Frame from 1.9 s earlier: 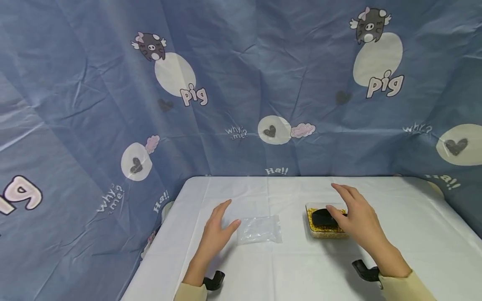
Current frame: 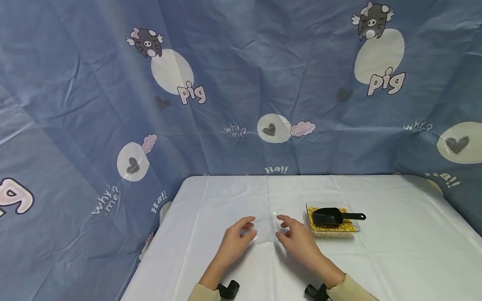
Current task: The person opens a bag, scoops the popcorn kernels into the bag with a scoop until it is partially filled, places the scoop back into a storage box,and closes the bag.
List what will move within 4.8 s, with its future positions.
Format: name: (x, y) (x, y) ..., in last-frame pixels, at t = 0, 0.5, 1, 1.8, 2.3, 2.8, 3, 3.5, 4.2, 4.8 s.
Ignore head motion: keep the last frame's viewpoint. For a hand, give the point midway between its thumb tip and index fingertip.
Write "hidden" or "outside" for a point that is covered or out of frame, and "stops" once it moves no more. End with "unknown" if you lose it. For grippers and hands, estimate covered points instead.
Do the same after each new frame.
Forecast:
small clear plastic zip bag: (261, 228) (262, 230) (263, 232) (264, 234) (264, 237) stops
left hand: (251, 224) (252, 226) (252, 227) (255, 230) (256, 232) (257, 233) stops
right hand: (271, 224) (271, 225) (272, 222) (262, 232) (260, 235) (259, 238) stops

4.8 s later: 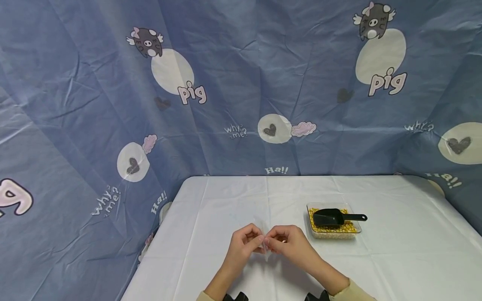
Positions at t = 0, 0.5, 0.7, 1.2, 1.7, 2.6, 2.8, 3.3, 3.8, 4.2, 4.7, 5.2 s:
left hand: (259, 237) (261, 238) (259, 237) (258, 238) (254, 237) (245, 235) (244, 236) (241, 239) (255, 232) (265, 234) stops
right hand: (260, 241) (260, 241) (261, 240) (261, 241) (263, 240) (270, 235) (272, 235) (276, 236) (274, 231) (273, 232) (270, 234) (270, 237)

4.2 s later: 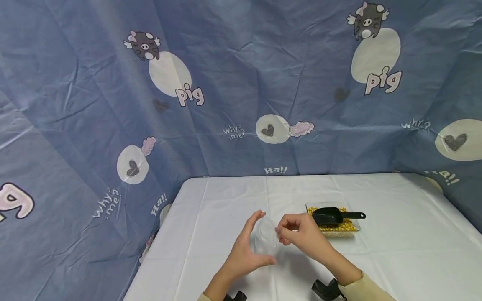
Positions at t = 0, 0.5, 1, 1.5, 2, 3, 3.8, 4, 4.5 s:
small clear plastic zip bag: (264, 237) (263, 239) (262, 239) (262, 239) (261, 237) (257, 235) stops
left hand: (264, 234) (266, 235) (265, 236) (264, 235) (263, 235) (259, 231) (256, 229) stops
right hand: (272, 231) (269, 234) (268, 237) (274, 231) (285, 224) (316, 215) (334, 212) (337, 213) (339, 215)

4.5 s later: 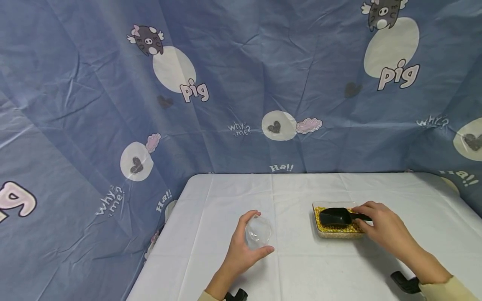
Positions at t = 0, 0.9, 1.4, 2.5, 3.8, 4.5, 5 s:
black plastic scoop: (341, 217) (342, 218) (348, 216) (365, 214) (353, 215) (348, 216) (347, 217)
right hand: (348, 217) (347, 222) (352, 220) (369, 213) (355, 217) (347, 218) (345, 219)

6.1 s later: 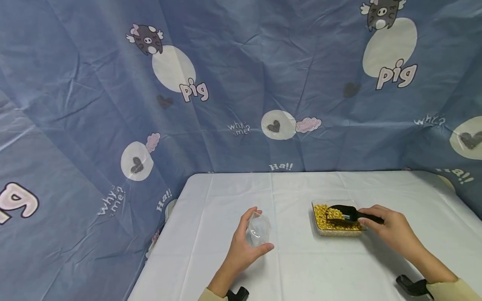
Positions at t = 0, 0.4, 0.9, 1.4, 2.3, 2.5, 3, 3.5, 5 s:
small clear plastic zip bag: (259, 230) (261, 230) (264, 230) (268, 229) (274, 229) (274, 229) (273, 231) (274, 233) (271, 237)
black plastic scoop: (349, 214) (349, 212) (345, 208) (337, 207) (315, 211) (309, 214) (300, 218) (293, 222) (288, 225)
scoopful of yellow popcorn kernels: (335, 214) (335, 211) (332, 207) (323, 206) (302, 214) (296, 216) (288, 222) (282, 227) hidden
left hand: (259, 226) (260, 224) (264, 224) (269, 224) (276, 224) (277, 224) (277, 225) stops
right hand: (352, 216) (353, 214) (349, 210) (341, 207) (319, 212) (313, 212) (303, 217) (296, 222) (290, 225)

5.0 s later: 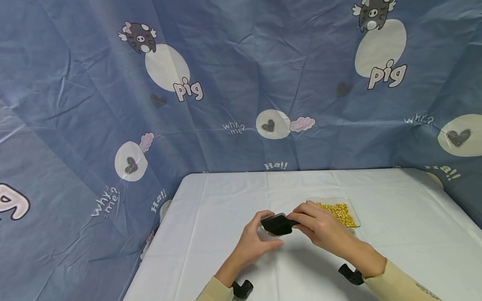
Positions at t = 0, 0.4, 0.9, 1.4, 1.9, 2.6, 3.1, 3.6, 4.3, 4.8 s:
small clear plastic zip bag: (267, 235) (266, 234) (265, 232) (264, 230) (263, 228) (264, 225) stops
black plastic scoop: (283, 223) (286, 221) (294, 213) (309, 206) (327, 209) (351, 209) (356, 207) (355, 210) (345, 213) (345, 214)
scoopful of yellow popcorn kernels: hidden hidden (258, 255) (258, 253) (260, 249) (263, 245) stops
left hand: (273, 226) (271, 224) (268, 223) (266, 221) (265, 218) (266, 213) stops
right hand: (285, 223) (291, 220) (297, 212) (314, 207) (329, 209) (354, 209) (358, 207) (355, 210) (344, 213) (343, 213)

